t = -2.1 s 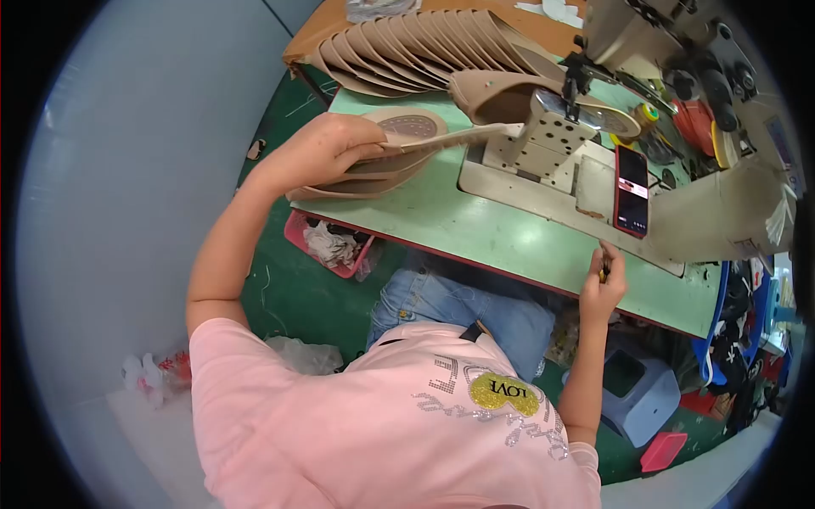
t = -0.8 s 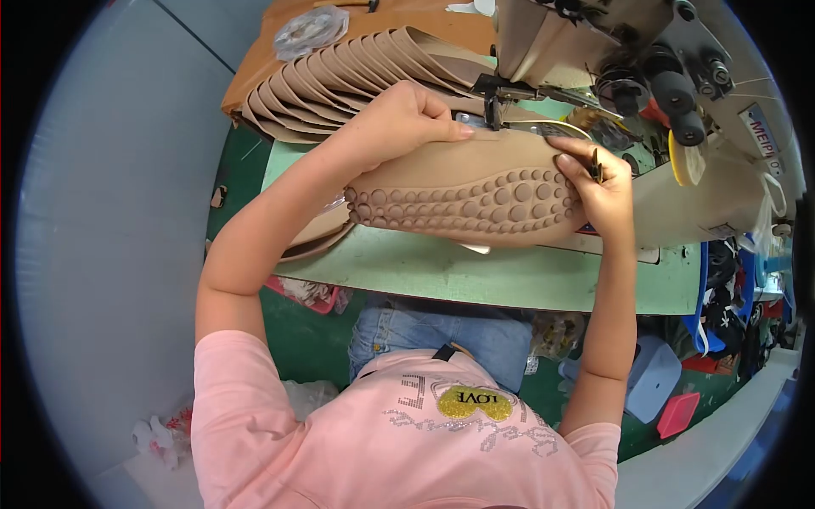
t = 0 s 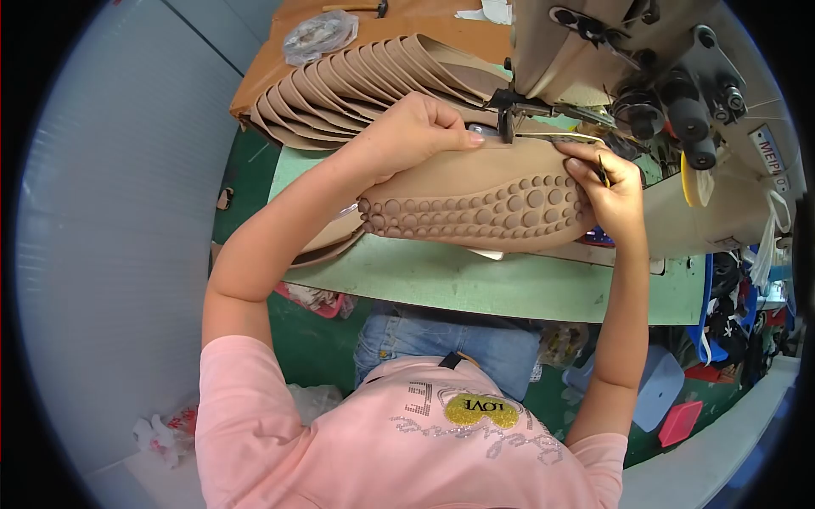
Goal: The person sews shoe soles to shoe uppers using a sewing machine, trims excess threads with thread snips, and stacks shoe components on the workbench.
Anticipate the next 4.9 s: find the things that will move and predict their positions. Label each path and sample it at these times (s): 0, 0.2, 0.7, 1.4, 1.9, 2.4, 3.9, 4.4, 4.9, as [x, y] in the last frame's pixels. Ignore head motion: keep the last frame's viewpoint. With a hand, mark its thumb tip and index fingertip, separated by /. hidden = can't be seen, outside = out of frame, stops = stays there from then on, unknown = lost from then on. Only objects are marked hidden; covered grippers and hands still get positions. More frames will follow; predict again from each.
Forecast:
tan shoe piece with studded sole: [481, 197] [480, 197] [487, 187] [500, 177] [495, 194] [490, 188] [492, 188] [529, 206] [536, 186]
tan shoe piece with studded sole: [522, 129] [522, 129] hidden hidden [462, 127] [452, 121] [476, 66] stops
yellow-handled thread snips: [602, 172] [601, 171] [739, 296] [635, 238] hidden hidden [586, 204] [554, 204] [547, 227]
left hand: [483, 142]/[458, 157] [484, 141]/[458, 157] [482, 137]/[458, 153] [473, 128]/[451, 138] [478, 110]/[493, 99] [473, 91]/[506, 84] [464, 145]/[454, 164] [491, 177]/[498, 194] [507, 182]/[518, 183]
right hand: [568, 161]/[560, 142] [566, 162]/[558, 143] [743, 270]/[746, 252] [619, 213]/[633, 192] [562, 153]/[549, 118] [558, 154]/[543, 123] [587, 193]/[594, 167] [550, 187]/[541, 162] [551, 207]/[544, 177]

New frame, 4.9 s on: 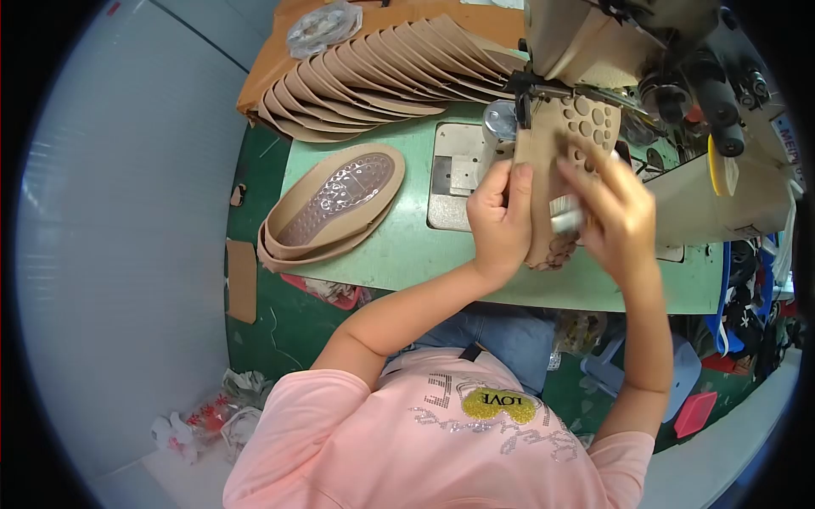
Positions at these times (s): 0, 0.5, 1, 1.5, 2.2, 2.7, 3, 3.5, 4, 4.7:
tan shoe piece with studded sole: [555, 172] [560, 172] [554, 153] [553, 146] [549, 144] [549, 137] [549, 136] [552, 135] [551, 142] [547, 141]
yellow-handled thread snips: [568, 215] [556, 283] [544, 274] [558, 261] [577, 233] [579, 215] [581, 201] [572, 222] [555, 219] [556, 189]
left hand: [525, 168]/[537, 170] [531, 184]/[532, 203] [520, 190]/[523, 214] [522, 179]/[531, 197] [527, 174]/[550, 179] [528, 165]/[552, 171] [528, 166]/[551, 165] [528, 170]/[551, 166] [527, 178]/[551, 179] [529, 155]/[540, 151]
right hand: [571, 194]/[563, 162] [555, 258]/[543, 231] [555, 248]/[532, 222] [555, 235]/[538, 198] [560, 221]/[551, 172] [568, 193]/[553, 153] [582, 183]/[554, 139] [593, 201]/[560, 156] [582, 205]/[552, 160] [580, 168]/[556, 138]

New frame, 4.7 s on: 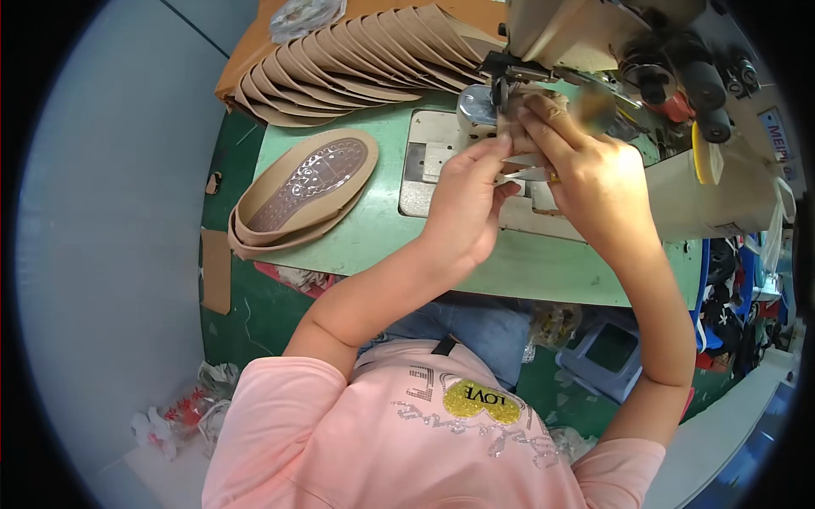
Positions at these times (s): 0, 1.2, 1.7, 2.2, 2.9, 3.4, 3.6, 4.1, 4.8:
tan shoe piece with studded sole: [525, 127] [521, 136] [517, 147] [514, 159] [512, 161] [509, 158] [512, 163] [512, 167] [510, 170]
yellow-handled thread snips: [532, 176] [536, 200] [540, 174] [534, 197] [536, 182] [537, 185] [543, 181] [547, 166] [538, 182]
left hand: [505, 140]/[517, 138] [505, 170]/[520, 166] [500, 149]/[517, 148] [507, 169]/[516, 174] [504, 163]/[509, 176] [504, 160]/[510, 170] [501, 174]/[512, 191] [500, 156]/[523, 174] [489, 175]/[507, 177]
right hand: [558, 156]/[534, 124] [555, 180]/[533, 140] [551, 154]/[529, 120] [551, 174]/[533, 134] [551, 164]/[527, 119] [545, 154]/[531, 114] [549, 158]/[530, 119] [546, 144]/[526, 103] [544, 154]/[519, 117]

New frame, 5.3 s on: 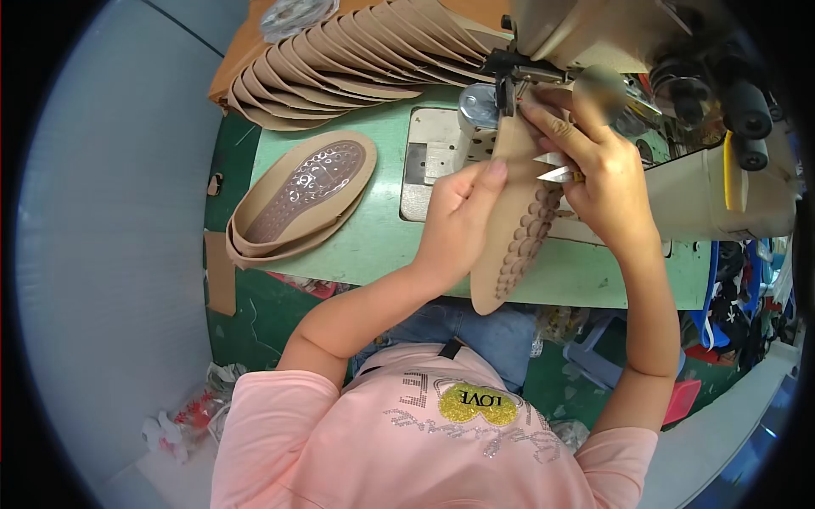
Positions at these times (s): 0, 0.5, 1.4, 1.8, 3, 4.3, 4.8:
tan shoe piece with studded sole: [520, 204] [535, 190] [542, 195] [550, 179] [559, 126] [475, 79] [470, 78]
yellow-handled thread snips: [562, 169] [520, 318] [542, 323] [554, 313] hidden hidden hidden
left hand: [502, 164]/[528, 174] [507, 168]/[527, 192] [500, 167]/[517, 182] [502, 150]/[515, 172] [480, 65]/[490, 70] [468, 79]/[474, 69] [466, 78]/[474, 69]
right hand: [552, 149]/[532, 110] [507, 292]/[514, 278] [548, 281]/[535, 266] [555, 267]/[549, 244] [604, 173]/[602, 146] [760, 278]/[767, 260] [744, 274]/[753, 256]

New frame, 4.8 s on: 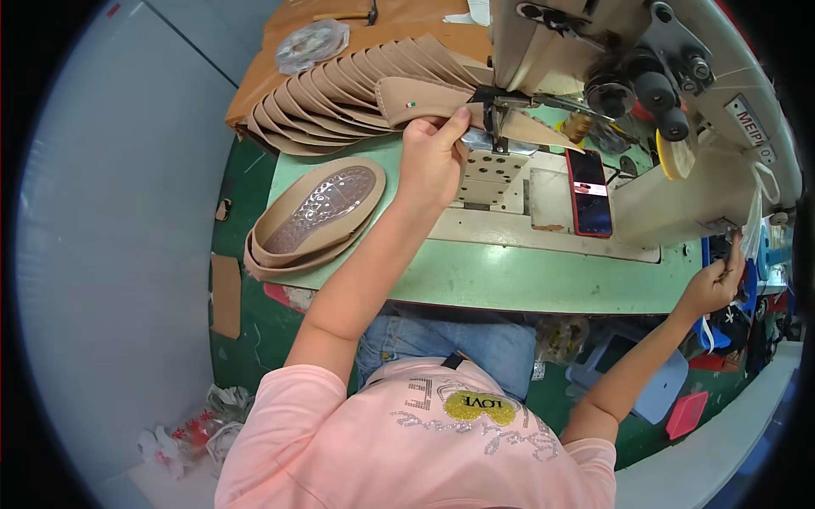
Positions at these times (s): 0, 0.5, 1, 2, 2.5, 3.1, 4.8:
tan shoe piece with studded sole: [465, 109] [462, 109] [474, 128] stops
tan shoe piece with studded sole: [318, 211] [318, 211] [318, 211] [378, 243] [471, 274] [497, 259] [463, 290]
yellow-handled thread snips: hidden hidden [545, 274] [545, 280] [511, 262] [526, 262] [507, 273]
left hand: [460, 108]/[467, 101] [461, 105]/[466, 99] [440, 230]/[445, 186] [362, 232]/[359, 225] [470, 250]/[474, 249] [482, 261]/[485, 250] unknown
right hand: [728, 260]/[735, 241] [679, 266]/[677, 250] [538, 270]/[540, 256] [526, 262]/[530, 242] [497, 256]/[511, 255] [515, 260]/[528, 263] [510, 278]/[502, 264]

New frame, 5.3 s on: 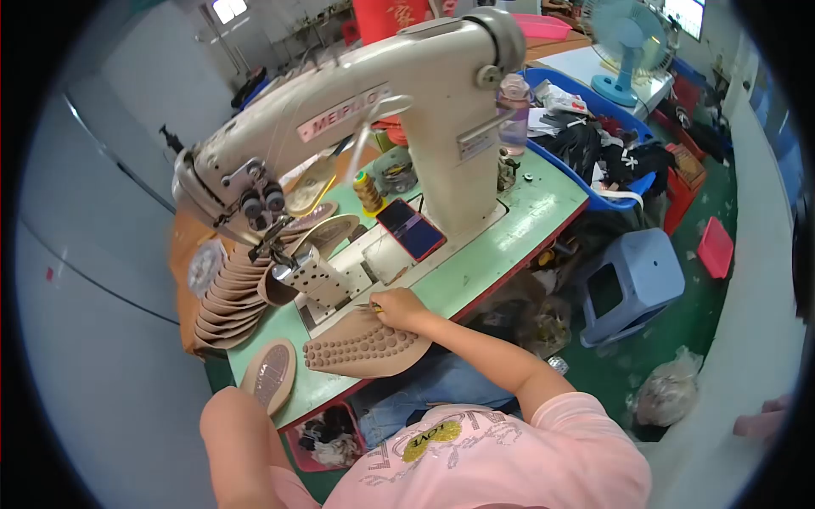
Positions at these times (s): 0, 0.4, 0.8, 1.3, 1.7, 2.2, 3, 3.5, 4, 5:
tan shoe piece with studded sole: [352, 350] [360, 347] [367, 344] [365, 345] [367, 346] [368, 345] [369, 344] [341, 353] [318, 346] [296, 296]
yellow-handled thread snips: [365, 316] [369, 310] [373, 304] [377, 305] [378, 308] [381, 310] [386, 301] [362, 321] [340, 307] [331, 247]

